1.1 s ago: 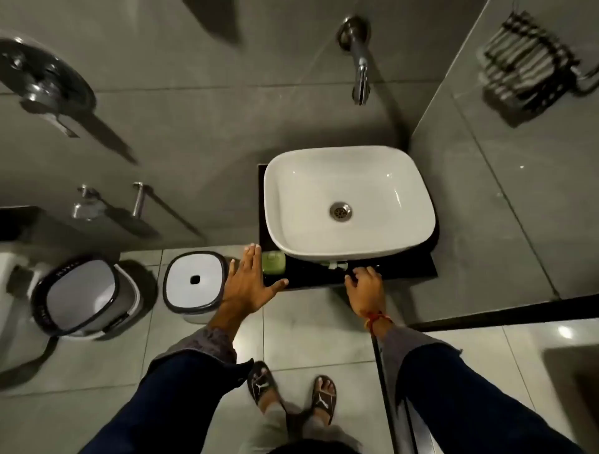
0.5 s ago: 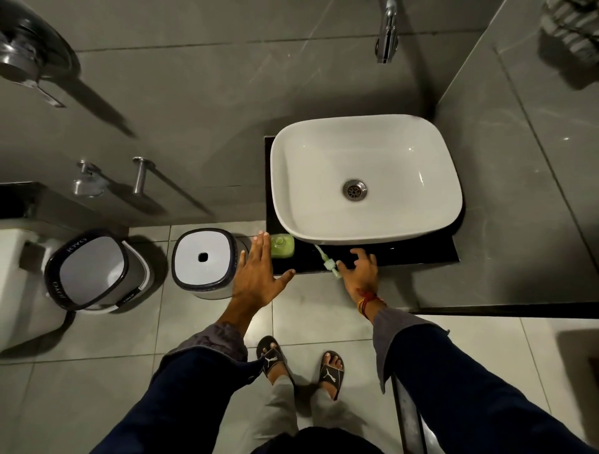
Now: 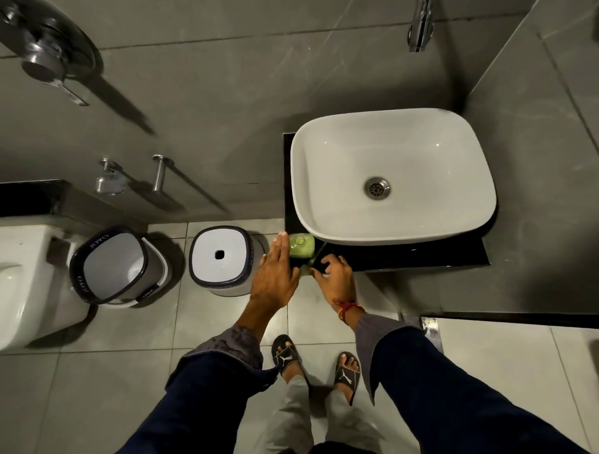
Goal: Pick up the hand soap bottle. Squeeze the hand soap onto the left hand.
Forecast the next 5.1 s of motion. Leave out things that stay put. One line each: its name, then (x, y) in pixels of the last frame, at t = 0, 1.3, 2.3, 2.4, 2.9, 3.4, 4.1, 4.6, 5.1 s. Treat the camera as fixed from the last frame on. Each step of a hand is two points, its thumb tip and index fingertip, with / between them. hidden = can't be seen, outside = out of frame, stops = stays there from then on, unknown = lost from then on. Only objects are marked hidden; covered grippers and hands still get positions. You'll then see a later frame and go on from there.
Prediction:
soap pump top with dip tube: (310, 265) (307, 273) (324, 226) (322, 223) (312, 222) (298, 239) (298, 239) (296, 240) (297, 244)
left hand: (298, 266)/(283, 234) (293, 265)/(287, 231) (297, 269)/(285, 232) (297, 271)/(285, 232) (296, 271)/(285, 233) (294, 274)/(284, 236) (294, 274)/(285, 236) (290, 273)/(284, 234) (289, 276)/(287, 237)
right hand: (312, 271)/(323, 264) (322, 278)/(316, 271) (314, 237)/(319, 222) (313, 234)/(319, 222) (304, 232)/(311, 225) (295, 246)/(308, 236) (290, 243)/(305, 233) (289, 242)/(302, 231) (296, 252)/(304, 236)

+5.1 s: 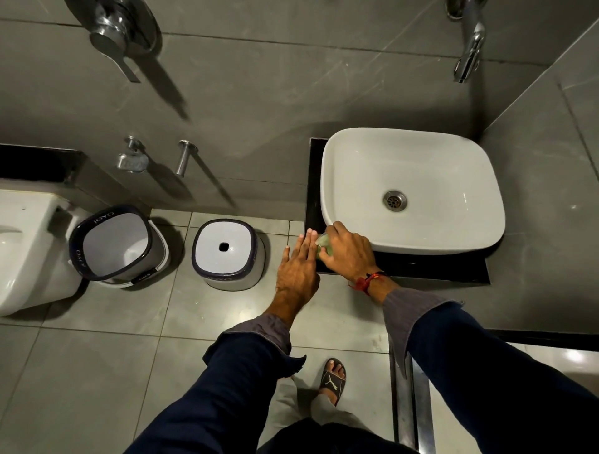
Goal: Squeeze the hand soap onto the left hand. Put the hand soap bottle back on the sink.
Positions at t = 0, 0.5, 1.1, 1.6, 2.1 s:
left hand: (310, 270)/(313, 233) (316, 274)/(312, 236) (320, 241)/(314, 240) (322, 241)/(318, 252) (313, 254)/(313, 257)
right hand: (322, 247)/(330, 234) (319, 241)/(330, 230) (328, 250)/(335, 235) (327, 250)/(330, 238) (326, 260)/(335, 257)

